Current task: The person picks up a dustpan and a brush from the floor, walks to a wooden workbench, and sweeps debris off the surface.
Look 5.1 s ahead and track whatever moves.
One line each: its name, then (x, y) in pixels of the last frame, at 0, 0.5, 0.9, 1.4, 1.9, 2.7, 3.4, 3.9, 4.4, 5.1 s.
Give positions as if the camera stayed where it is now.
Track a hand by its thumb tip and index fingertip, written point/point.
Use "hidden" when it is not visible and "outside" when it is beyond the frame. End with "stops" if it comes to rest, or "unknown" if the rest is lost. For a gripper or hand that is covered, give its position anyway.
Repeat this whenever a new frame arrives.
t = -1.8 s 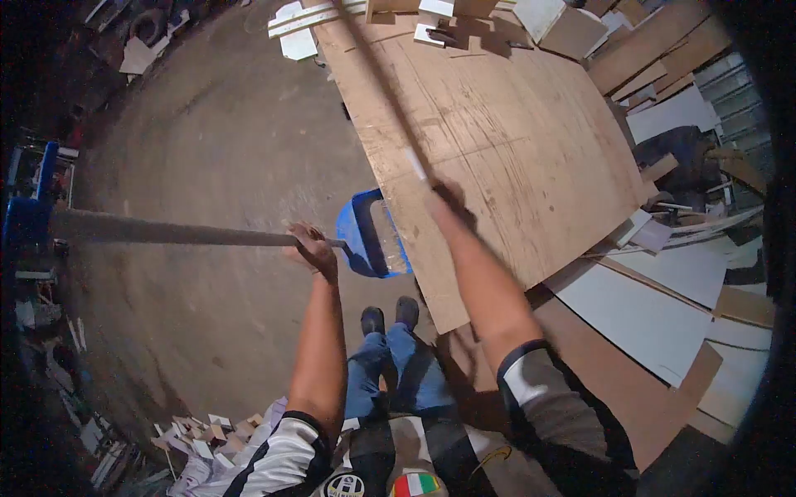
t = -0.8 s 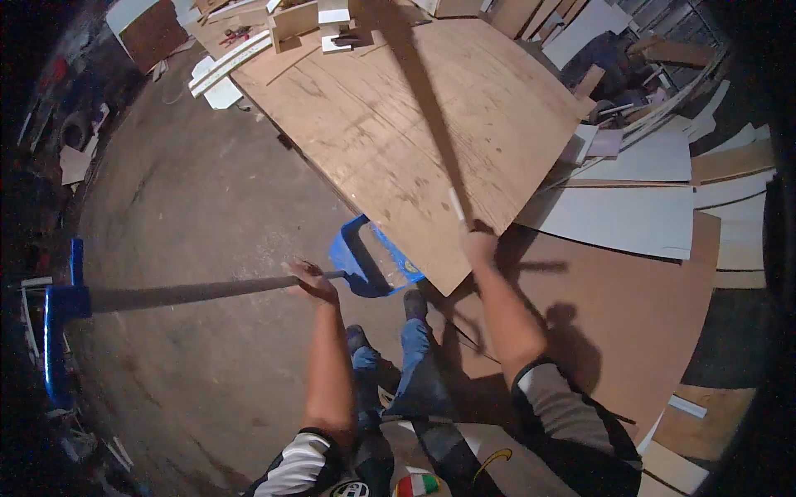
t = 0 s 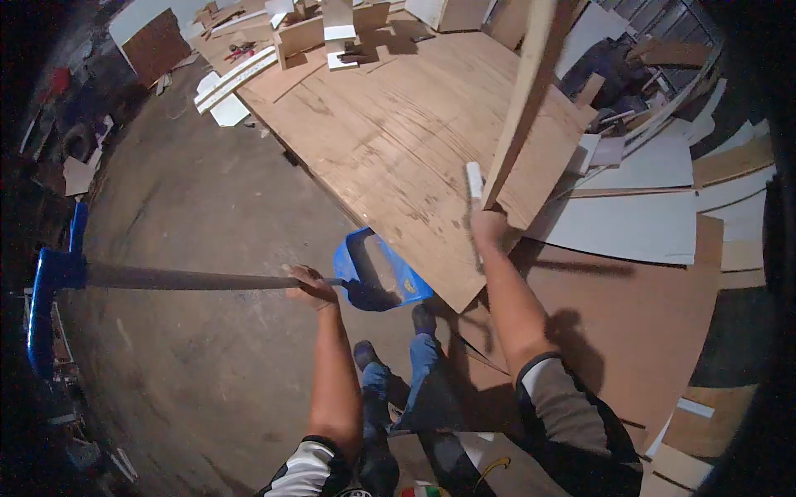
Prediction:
blue long-handled dustpan: (373, 272) (352, 248) (326, 255) (325, 219) (299, 212) (295, 178) (269, 184) (289, 171) (293, 179) (253, 182)
brush with long wooden handle: (515, 134) (301, 169) (338, 131) (411, 92) (240, 176) (343, 84) (415, 80) (454, 53) (344, 65) (318, 95)
left hand: (287, 267)/(305, 278) (272, 245)/(290, 255) (260, 241)/(277, 253) (253, 212)/(266, 222) (232, 191)/(244, 201) (225, 164)/(237, 176) (197, 165)/(210, 179) (212, 165)/(221, 176) (214, 179)/(225, 184) (188, 192)/(200, 197)
right hand: (475, 203)/(485, 213) (388, 210)/(395, 204) (350, 221)/(361, 222) (446, 164)/(454, 172) (313, 189)/(320, 183) (385, 144)/(391, 151) (376, 145)/(389, 154) (471, 112)/(480, 118) (407, 100)/(410, 106) (279, 162)/(295, 168)

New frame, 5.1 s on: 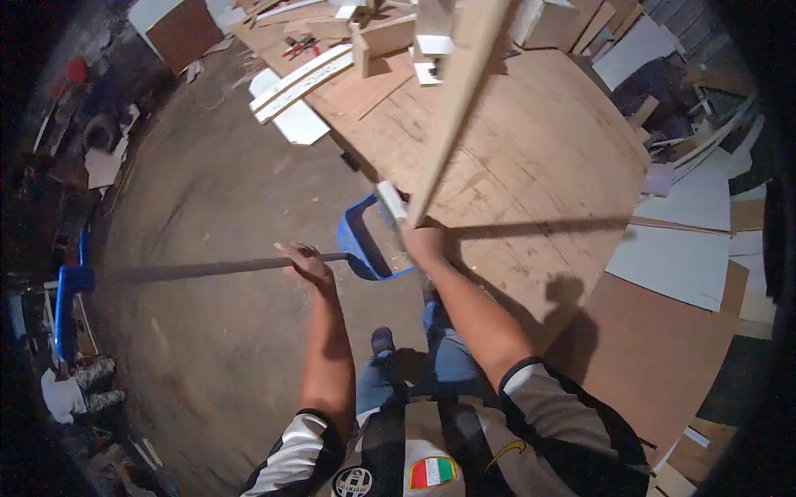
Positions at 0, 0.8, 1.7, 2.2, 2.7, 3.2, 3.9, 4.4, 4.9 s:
blue long-handled dustpan: (369, 241) (325, 241) (337, 215) (342, 222) (326, 220) (331, 217) (340, 216) stops
brush with long wooden handle: (445, 139) (484, 191) (426, 209) (425, 211) (429, 208) (440, 213) (468, 203) (566, 177) (573, 152)
left hand: (281, 249)/(299, 256) (285, 278)/(300, 282) (316, 252)/(323, 253) (313, 258)/(318, 259) (309, 228)/(311, 233) (314, 228)/(314, 234) (362, 227)/(348, 196) (439, 209)/(432, 195) (435, 138)/(434, 127)
right hand: (400, 218)/(414, 222) (377, 252)/(381, 239) (364, 225)/(367, 219) (360, 219)/(364, 213) (361, 219)/(364, 213) (366, 221)/(370, 214) (341, 217)/(350, 211) (589, 210)/(594, 190) (712, 160)/(705, 157)

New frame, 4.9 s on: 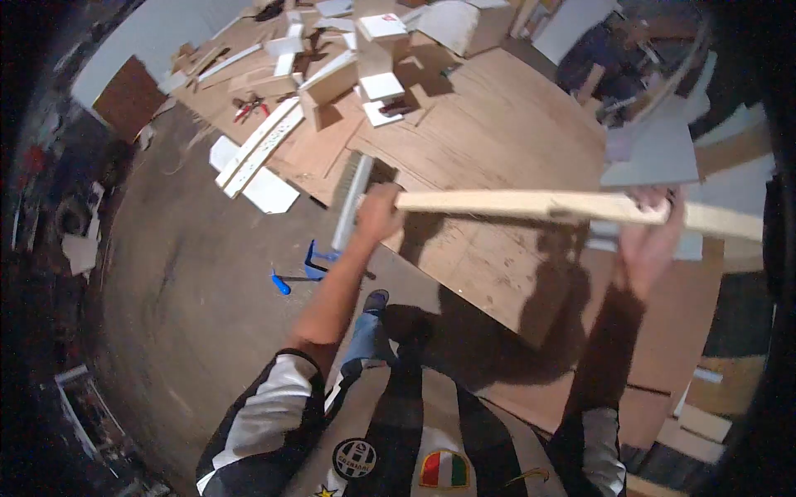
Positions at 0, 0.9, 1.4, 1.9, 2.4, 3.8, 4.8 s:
brush with long wooden handle: (522, 204) (546, 180) (667, 346) (587, 202) (672, 255) (611, 127) (617, 92)
left hand: (396, 202)/(393, 193) (451, 209)/(435, 186) (595, 331)/(592, 318) (465, 194)/(461, 176) (605, 248)/(605, 237) (524, 138)/(518, 128) (556, 111)/(550, 107)
right hand: (656, 184)/(649, 180) (698, 188)/(685, 184) (747, 339)/(745, 328) (679, 203)/(673, 194) (753, 265)/(756, 259) (661, 136)/(658, 133) (659, 96)/(659, 93)

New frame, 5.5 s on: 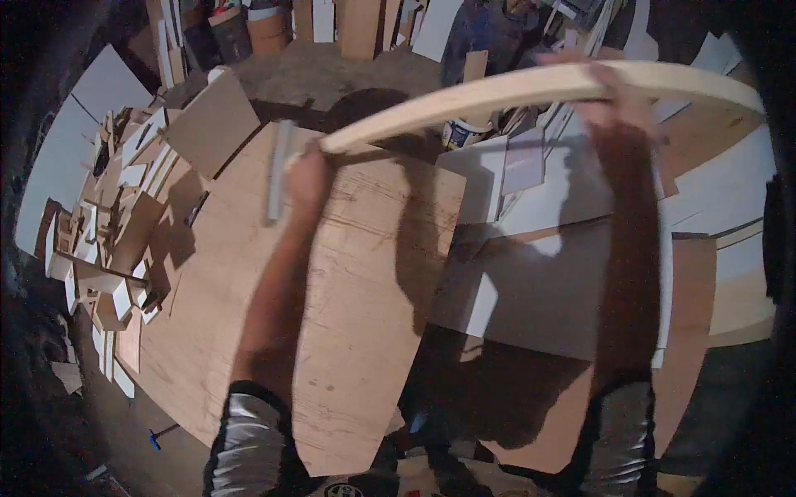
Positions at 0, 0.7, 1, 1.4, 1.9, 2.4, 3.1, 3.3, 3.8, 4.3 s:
brush with long wooden handle: (448, 103) (571, 169) (538, 191) (576, 364) outside outside outside outside (157, 489) (155, 473)
left hand: (331, 160)/(322, 153) (463, 192)/(460, 194) (423, 232)/(417, 225) (445, 353)/(441, 342) (423, 464)/(420, 454) outside outside outside outside (178, 485)/(172, 477)
right hand: (581, 90)/(584, 61) (720, 171)/(716, 155) (664, 170)/(658, 157) unknown

